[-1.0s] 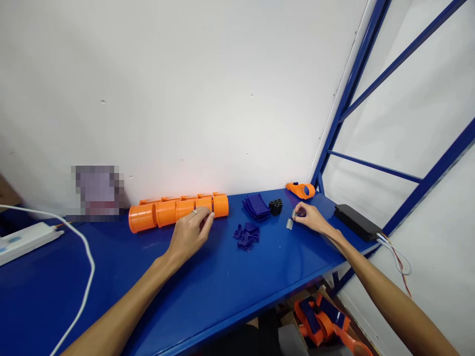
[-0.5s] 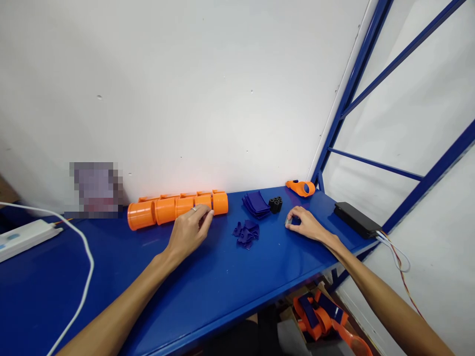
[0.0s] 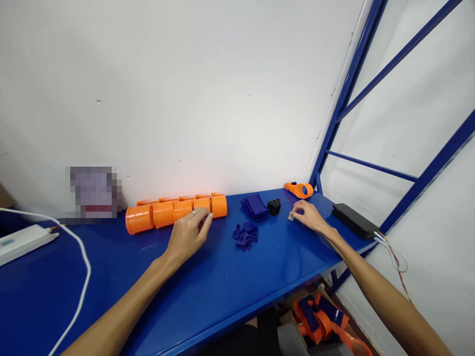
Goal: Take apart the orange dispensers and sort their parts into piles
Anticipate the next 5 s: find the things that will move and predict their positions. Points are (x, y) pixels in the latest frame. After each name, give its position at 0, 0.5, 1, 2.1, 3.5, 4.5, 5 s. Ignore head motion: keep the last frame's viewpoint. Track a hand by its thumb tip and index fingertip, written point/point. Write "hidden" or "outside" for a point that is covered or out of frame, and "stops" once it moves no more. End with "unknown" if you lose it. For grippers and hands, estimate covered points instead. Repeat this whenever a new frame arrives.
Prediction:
orange tape dispenser body: (299, 190) (302, 188) (263, 193) (223, 240) (202, 228) (207, 235) (219, 251)
blue plastic flap: hidden hidden (251, 180) (217, 219) (254, 199) hidden hidden
small blue plastic clip: hidden hidden hidden (220, 199) (201, 194) (210, 195) (219, 211)
black roller: hidden hidden (242, 160) (208, 201) hidden hidden (212, 212)
left hand: (212, 215)/(209, 223) (210, 214)/(208, 222) (205, 204)/(206, 191) (206, 205)/(213, 201) (189, 201)/(210, 207) (198, 197)/(211, 208) (216, 207)/(215, 218)
right hand: (294, 211)/(295, 212) (307, 187)/(311, 188) (265, 216)/(283, 219) (227, 212)/(225, 215) (257, 188)/(259, 192) (239, 182)/(241, 191) (219, 217)/(222, 216)

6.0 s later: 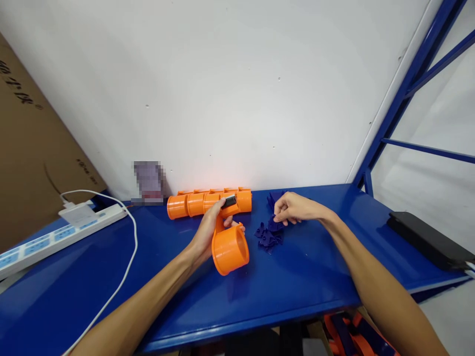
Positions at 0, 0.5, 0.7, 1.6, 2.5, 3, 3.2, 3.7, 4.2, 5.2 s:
orange tape dispenser body: (229, 242) (233, 253) (237, 260) (232, 244) (229, 256) (216, 262) (211, 230) (221, 240) (222, 242) (229, 239)
black roller: (230, 201) (241, 209) (248, 215) (320, 206) hidden hidden hidden hidden hidden hidden
small metal blade: hidden (241, 205) (240, 205) (237, 203) (249, 210) (257, 225) (308, 194) (332, 195) (324, 216) (323, 218)
left hand: (227, 197)/(223, 220) (240, 205)/(238, 221) (247, 209)/(247, 220) (233, 202)/(233, 219) (246, 208)/(244, 224) (250, 222)/(246, 230) (217, 191)/(212, 216) (229, 198)/(222, 223) (232, 199)/(224, 223) (227, 196)/(229, 226)
right hand: (275, 220)/(282, 221) (260, 209)/(258, 206) (247, 220)/(246, 214) (322, 213)/(320, 208) (285, 187)/(291, 197) (260, 241)/(276, 234) (310, 201)/(322, 201) (325, 195)/(335, 199) (321, 217)/(330, 218) (328, 218)/(325, 209)

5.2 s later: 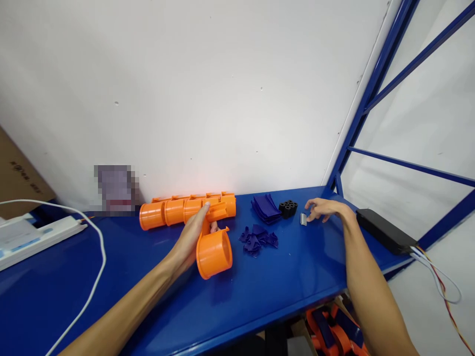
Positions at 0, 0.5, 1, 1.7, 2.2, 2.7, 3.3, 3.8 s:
orange tape dispenser body: (214, 245) (215, 246) (215, 237) (242, 185) (245, 199) (244, 201) (244, 202) (240, 200)
left hand: (211, 201)/(213, 232) (211, 202)/(213, 233) (199, 197)/(207, 220) (187, 194)/(201, 202) (197, 197)/(207, 207) (207, 202)/(213, 212) (218, 209)/(218, 216) (208, 223)/(208, 222)
right hand: (308, 218)/(305, 210) (307, 224)/(304, 215) (231, 236)/(232, 235) (257, 178)/(255, 183) (251, 195)/(249, 199) (251, 198)/(248, 195) (248, 198)/(248, 201) (321, 182)/(319, 204)

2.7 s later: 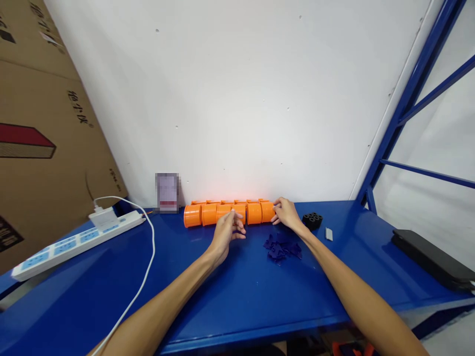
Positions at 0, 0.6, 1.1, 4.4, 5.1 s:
orange tape dispenser body: hidden hidden hidden (239, 238) (242, 251)
small blue plastic clip: hidden hidden hidden (224, 203) (244, 209)
left hand: (238, 208)/(241, 218) (247, 216)/(245, 222) (238, 228)/(237, 227) (228, 198)/(243, 208) (249, 209)/(244, 214)
right hand: (274, 208)/(271, 205) (272, 208)/(272, 210) (348, 197)/(346, 219) (240, 214)/(246, 209) (254, 222)/(256, 225)

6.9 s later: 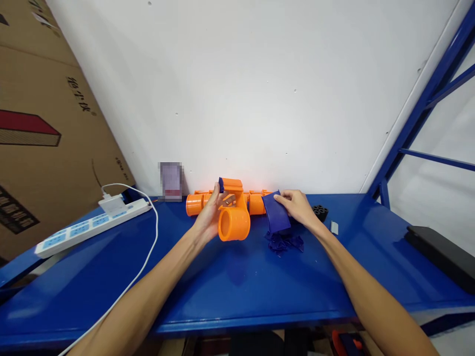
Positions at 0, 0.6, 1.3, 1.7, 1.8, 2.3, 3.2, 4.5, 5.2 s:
orange tape dispenser body: (234, 214) (229, 213) (228, 214) (229, 216) (230, 216) (232, 219) (233, 219) hidden (240, 231)
blue plastic flap: (276, 213) (269, 228) (252, 246) (271, 215) (285, 208) (292, 206) hidden hidden hidden
stack of blue plastic flaps: (293, 209) (293, 209) (293, 209) (293, 209) (293, 209) (293, 209) (286, 203) (357, 204) (340, 197)
small blue plastic clip: (221, 185) (217, 185) (218, 184) (219, 184) (219, 184) (223, 187) (223, 187) hidden (233, 195)
left hand: (219, 180)/(236, 189) (216, 181)/(236, 193) (216, 179)/(239, 192) (217, 183)/(240, 194) stops
right hand: (275, 195)/(284, 205) (263, 206)/(278, 214) (252, 229)/(254, 228) (275, 197)/(274, 203) (288, 188)/(287, 192) (295, 189)/(296, 189) (282, 213)/(288, 202) (346, 210)/(354, 203) (340, 177)/(345, 179)

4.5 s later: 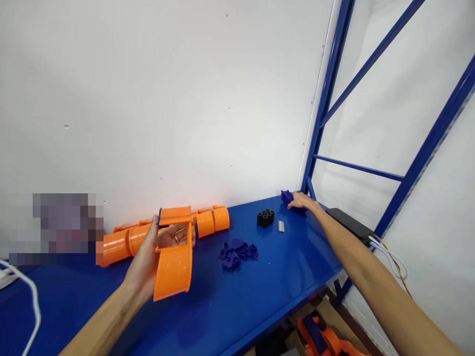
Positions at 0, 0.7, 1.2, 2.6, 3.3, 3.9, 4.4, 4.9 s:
orange tape dispenser body: hidden (183, 260) (190, 266) (199, 272) (187, 276) (196, 284) (193, 268) (193, 270)
stack of blue plastic flaps: (291, 201) (277, 198) stops
small blue plastic clip: hidden (169, 220) (183, 220) (203, 226) (237, 235) hidden hidden hidden
black roller: hidden hidden hidden (197, 229) (196, 229) (209, 234) (273, 188) (273, 208)
right hand: (288, 206)/(293, 199) (279, 180)/(283, 180) (201, 224)/(201, 218) (204, 229)/(209, 231) (234, 227)/(244, 229) (208, 238)/(209, 231) (270, 192)/(271, 191) (278, 213)/(273, 213)

